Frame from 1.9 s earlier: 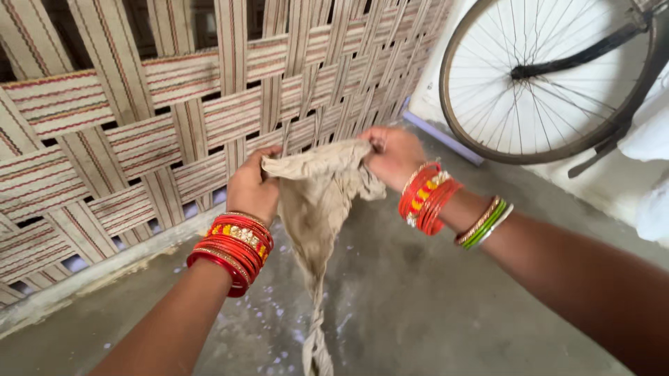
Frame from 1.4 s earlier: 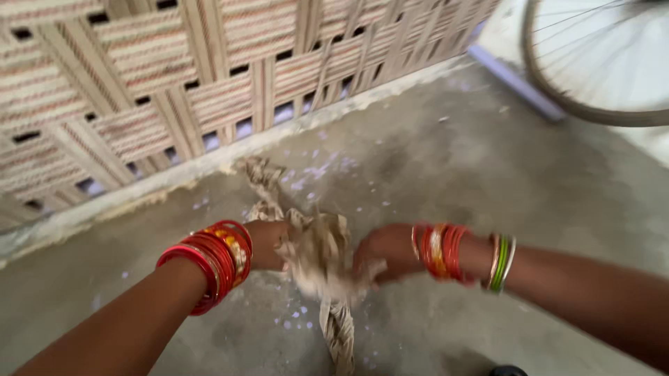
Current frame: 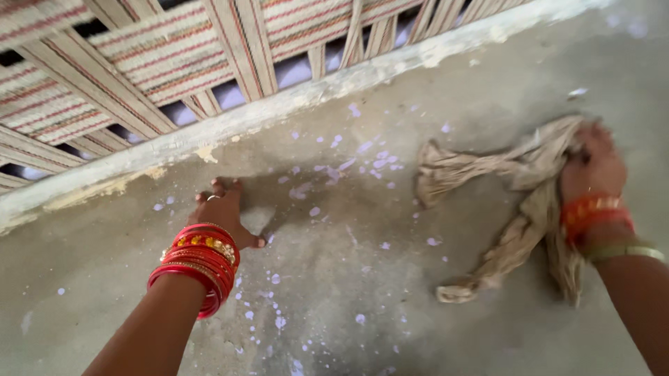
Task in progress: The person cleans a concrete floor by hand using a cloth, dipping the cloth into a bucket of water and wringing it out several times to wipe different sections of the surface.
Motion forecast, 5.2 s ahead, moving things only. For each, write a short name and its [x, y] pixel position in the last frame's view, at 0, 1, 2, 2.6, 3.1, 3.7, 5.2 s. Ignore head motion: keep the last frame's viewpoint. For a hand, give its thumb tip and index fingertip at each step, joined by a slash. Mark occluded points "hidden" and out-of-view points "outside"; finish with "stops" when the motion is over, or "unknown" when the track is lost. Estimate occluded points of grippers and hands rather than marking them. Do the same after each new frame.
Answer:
beige cleaning cloth: [533, 183] [253, 201] [199, 276] [539, 133] [482, 68] [581, 126] [394, 152]
left hand: [260, 245]/[235, 179] [190, 270]/[163, 227] [117, 289]/[98, 256] [356, 209]/[331, 149] [363, 212]/[321, 131] [356, 212]/[348, 150] [393, 216]/[369, 157]
right hand: [575, 151]/[570, 141] [232, 232]/[220, 200] [137, 336]/[116, 282] [533, 162]/[545, 119] [443, 87]/[468, 54] [569, 153]/[580, 110] [417, 204]/[386, 155]

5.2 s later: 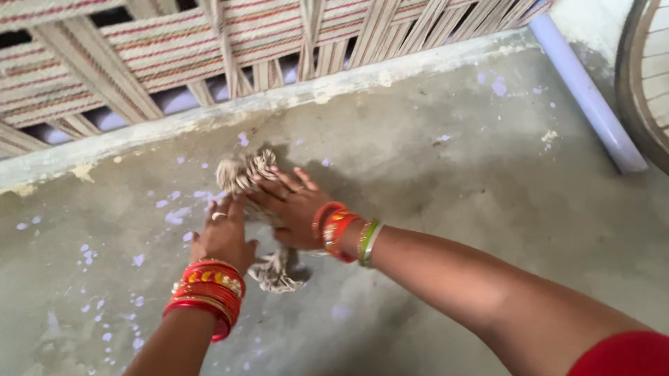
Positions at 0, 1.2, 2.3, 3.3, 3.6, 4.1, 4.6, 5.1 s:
beige cleaning cloth: [256, 188] [408, 136] [517, 65] [555, 142] [533, 78] [516, 74] [308, 167] [492, 146]
left hand: [257, 244]/[240, 189] [376, 155]/[370, 118] [444, 150]/[457, 96] [392, 160]/[396, 109] [381, 169]/[389, 116] [380, 167]/[389, 117] [276, 210]/[270, 181] [347, 259]/[325, 215]
right hand: [276, 235]/[247, 190] [413, 164]/[395, 130] [508, 78]/[521, 51] [513, 162]/[554, 140] [497, 91]/[531, 69] [481, 89]/[505, 60] [302, 229]/[290, 180] [487, 182]/[484, 144]

